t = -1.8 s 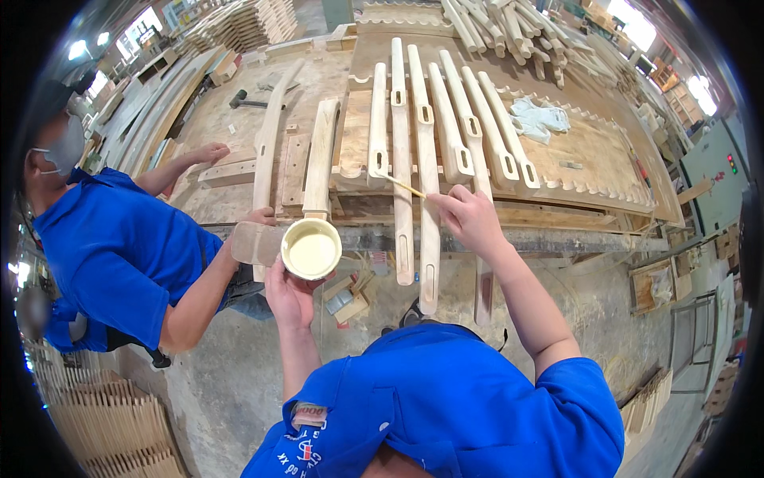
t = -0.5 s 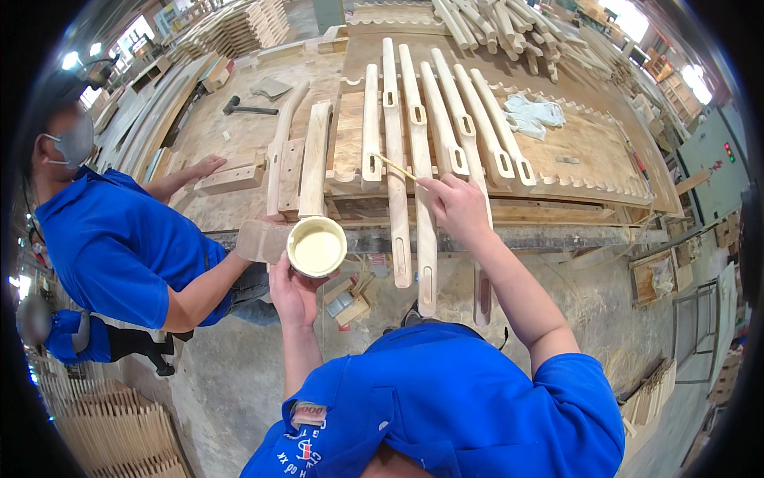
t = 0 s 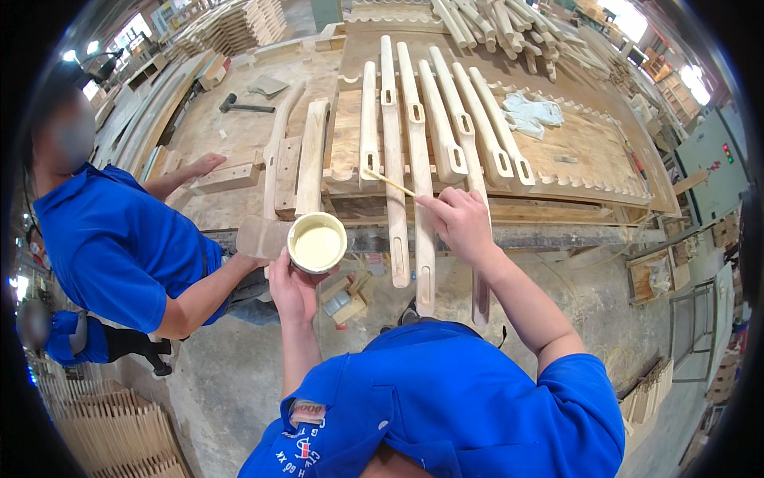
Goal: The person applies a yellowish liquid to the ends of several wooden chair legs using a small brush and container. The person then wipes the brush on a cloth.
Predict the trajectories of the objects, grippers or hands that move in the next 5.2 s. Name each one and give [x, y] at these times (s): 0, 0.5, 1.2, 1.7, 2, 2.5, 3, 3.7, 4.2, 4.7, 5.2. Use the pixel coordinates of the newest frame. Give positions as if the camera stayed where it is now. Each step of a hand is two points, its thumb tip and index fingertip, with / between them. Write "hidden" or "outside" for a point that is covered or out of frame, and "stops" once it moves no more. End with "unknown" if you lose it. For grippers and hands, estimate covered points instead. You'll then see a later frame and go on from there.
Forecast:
glue cup with flat tab: [318, 243] [331, 185] [359, 128] [372, 117] [369, 110] [354, 113] [320, 146] [325, 150] stops
thin glue brush stick: [392, 183] [379, 161] [399, 111] [406, 101] [407, 96] [413, 90] [412, 92] [415, 94] [417, 102] [414, 99] [416, 106]
left hand: [283, 250]/[299, 236] [291, 189]/[304, 184] [322, 129]/[336, 124] [338, 112]/[346, 112] [336, 108]/[349, 105] [325, 115]/[333, 112] [291, 149]/[307, 143] [296, 152]/[312, 147] [301, 150]/[315, 146] [294, 154]/[309, 150] [296, 150]/[306, 147]
right hand: [434, 216]/[420, 204] [442, 146]/[432, 144] [441, 107]/[440, 104] [443, 96]/[448, 104] [440, 95]/[442, 93] [443, 90]/[442, 92] [436, 88]/[437, 89] [439, 90]/[440, 92] [444, 96]/[443, 94] [439, 97]/[438, 96] [445, 98]/[445, 96]

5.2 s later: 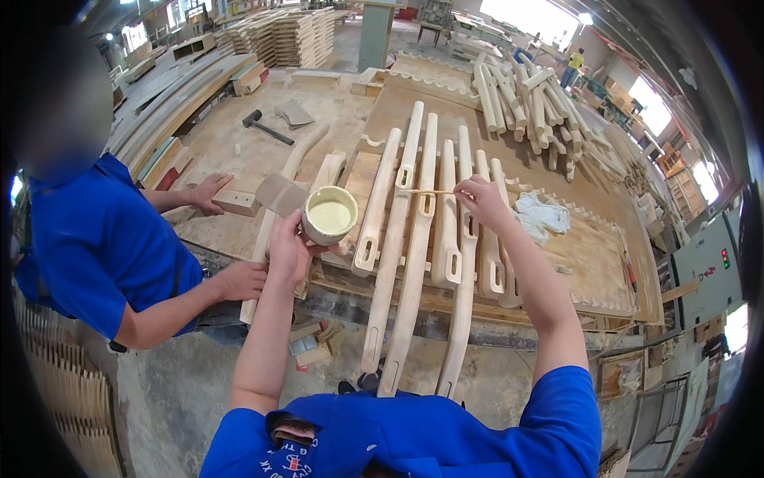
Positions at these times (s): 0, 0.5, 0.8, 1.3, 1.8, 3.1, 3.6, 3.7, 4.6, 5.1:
glue cup with flat tab: [330, 215] [357, 226] [359, 231] [388, 226] [371, 248] [348, 257] [345, 257] [346, 256] [363, 257] [396, 296]
thin glue brush stick: [429, 191] [399, 218] [412, 219] [428, 225] [450, 206] [451, 203] [452, 216] [452, 209] [458, 225] [437, 306]
left hand: [299, 209]/[310, 206] [318, 214]/[332, 204] [320, 223]/[334, 213] [347, 219]/[367, 213] [342, 237]/[355, 234] [320, 245]/[339, 242] [317, 246]/[337, 242] [317, 244]/[337, 241] [330, 245]/[345, 243] [359, 274]/[367, 271]
right hand: [459, 191]/[459, 188] [435, 199]/[442, 199] [456, 222]/[461, 217] [466, 231]/[467, 238] [479, 209]/[479, 209] [479, 210]/[484, 209] [482, 216]/[486, 215] [480, 215]/[485, 214] [493, 238]/[495, 234] [479, 301]/[482, 297]

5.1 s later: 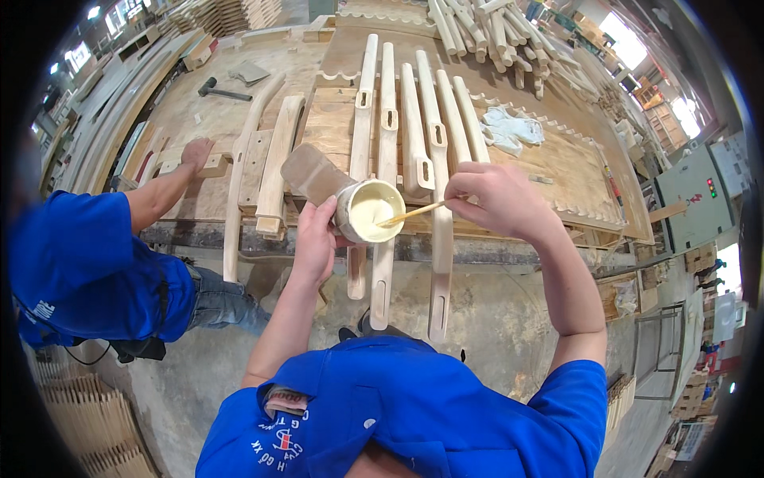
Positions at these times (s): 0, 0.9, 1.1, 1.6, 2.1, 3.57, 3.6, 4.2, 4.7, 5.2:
glue cup with flat tab: [371, 213] [451, 222] [450, 221] [415, 232] [416, 235] [410, 235] [410, 235] [403, 233] [404, 234] [412, 239]
thin glue brush stick: [414, 213] [493, 223] [514, 197] [503, 179] [507, 194] [508, 188] [509, 188] [510, 196] [500, 184] [516, 170]
left hand: [330, 194]/[338, 192] [414, 206]/[416, 201] [416, 209]/[418, 204] [383, 230]/[400, 217] [384, 234]/[402, 222] [379, 231]/[391, 225] [379, 231]/[391, 224] [372, 232]/[389, 218] [373, 234]/[390, 218] [388, 239]/[402, 224]
right hand: [457, 201]/[460, 197] [527, 226]/[523, 224] [544, 207]/[537, 209] [530, 182]/[529, 184] [533, 186]/[532, 188] [533, 199]/[535, 198] [533, 198]/[535, 197] [534, 207]/[536, 205] [524, 190]/[524, 190] [530, 190]/[532, 187]

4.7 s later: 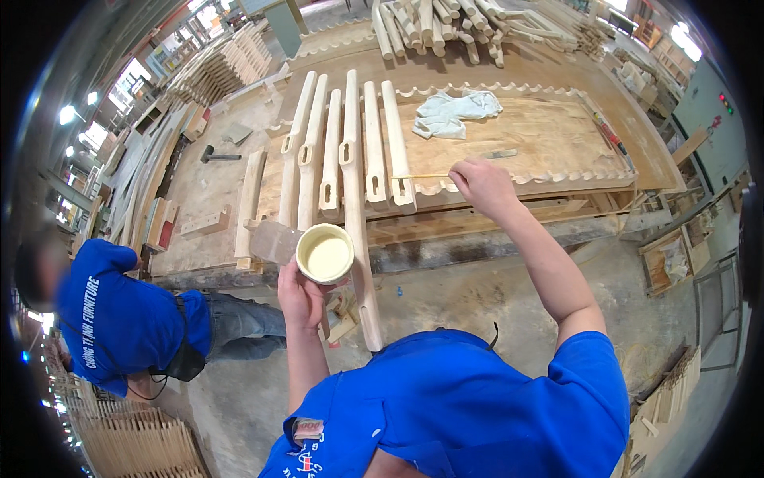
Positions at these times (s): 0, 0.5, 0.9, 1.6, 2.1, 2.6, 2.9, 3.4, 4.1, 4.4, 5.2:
glue cup with flat tab: [325, 253] [325, 257] [433, 276] [553, 287] [566, 293] [542, 285] [537, 303] [527, 287] [537, 280] [526, 289] [527, 280]
thin glue brush stick: [425, 177] [437, 157] [486, 195] [614, 260] [626, 279] [612, 266] [611, 286] [602, 263] [609, 257] [601, 261] [600, 258]
short slotted wooden leg: [396, 143] [396, 143] [396, 143] [398, 150] [393, 120] [253, 162] [267, 169] [233, 196] stops
short slotted wooden leg: [374, 141] [374, 141] [374, 141] [374, 141] [374, 141] [374, 141] [374, 141] [374, 141] [303, 117] [285, 155] [284, 163]
left hand: [290, 259]/[310, 242] [295, 262]/[314, 245] [415, 243]/[428, 246] [418, 137]/[401, 125] [396, 120]/[372, 88] [268, 162]/[258, 142] [281, 178]/[270, 157] [378, 145]/[362, 126] [312, 122]/[299, 108] [290, 161]/[279, 148] [383, 276]/[362, 253]
right hand: [455, 175]/[458, 175] [462, 173]/[465, 169] [475, 214]/[460, 213] [594, 264]/[588, 258] [602, 280]/[596, 276] [586, 270]/[581, 266] [581, 287]/[577, 286] [572, 269]/[566, 265] [583, 261]/[576, 256] [574, 265]/[567, 262] [571, 261]/[566, 256]

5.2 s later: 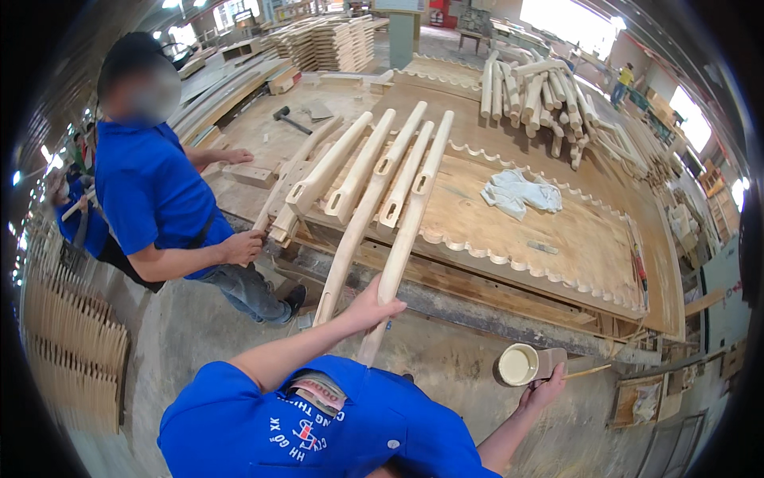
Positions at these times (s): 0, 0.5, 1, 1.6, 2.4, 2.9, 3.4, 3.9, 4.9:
glue cup with flat tab: [517, 366] [514, 339] [510, 339] [497, 327] [331, 267] [310, 201] [316, 172] [323, 170] [295, 186]
thin glue brush stick: [587, 372] [592, 329] [594, 330] [571, 313] [392, 201] [320, 193] [347, 172] [368, 150] [376, 159]
long curved slotted wooden leg: [413, 213] [388, 185] [322, 179] [331, 186] [304, 148] stops
left hand: [403, 305]/[392, 276] [374, 283]/[367, 252] [316, 256]/[317, 236] [319, 257]/[318, 242] [313, 234]/[343, 247] [281, 190]/[306, 189] [289, 168]/[314, 163] [298, 166]/[320, 163] [277, 183]/[296, 177]
right hand: [562, 364]/[559, 359] [564, 329]/[560, 321] [563, 329]/[561, 322] [549, 306]/[546, 298] [400, 217]/[395, 221] [345, 184]/[350, 178] [365, 171]/[370, 171] [389, 155]/[391, 158] [396, 162]/[400, 164]

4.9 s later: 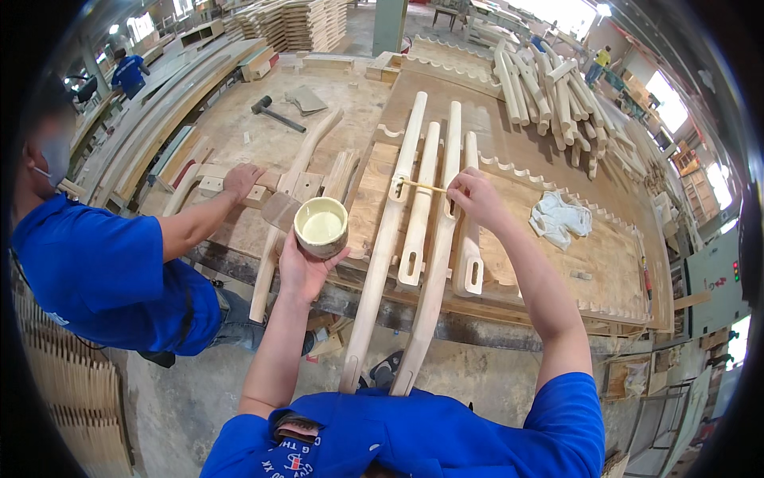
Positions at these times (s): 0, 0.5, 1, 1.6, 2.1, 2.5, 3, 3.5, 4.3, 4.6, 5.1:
glue cup with flat tab: [321, 227] [319, 233] [320, 231] [320, 232] [321, 233] [323, 233] [325, 232] [353, 246] [375, 263] [385, 285] [381, 299]
thin glue brush stick: [424, 186] [426, 200] [431, 192] [428, 183] [428, 179] [421, 185] [429, 208] [396, 250] [415, 273] [424, 285] [411, 303]
right hand: [451, 193]/[454, 194] [459, 201]/[462, 199] [464, 203]/[466, 200] [455, 192]/[456, 190] [453, 192]/[454, 188] [451, 196]/[451, 194] [461, 214]/[461, 212] [439, 241]/[441, 237] [452, 274]/[454, 278] [461, 293]/[462, 295] [447, 310]/[449, 311]

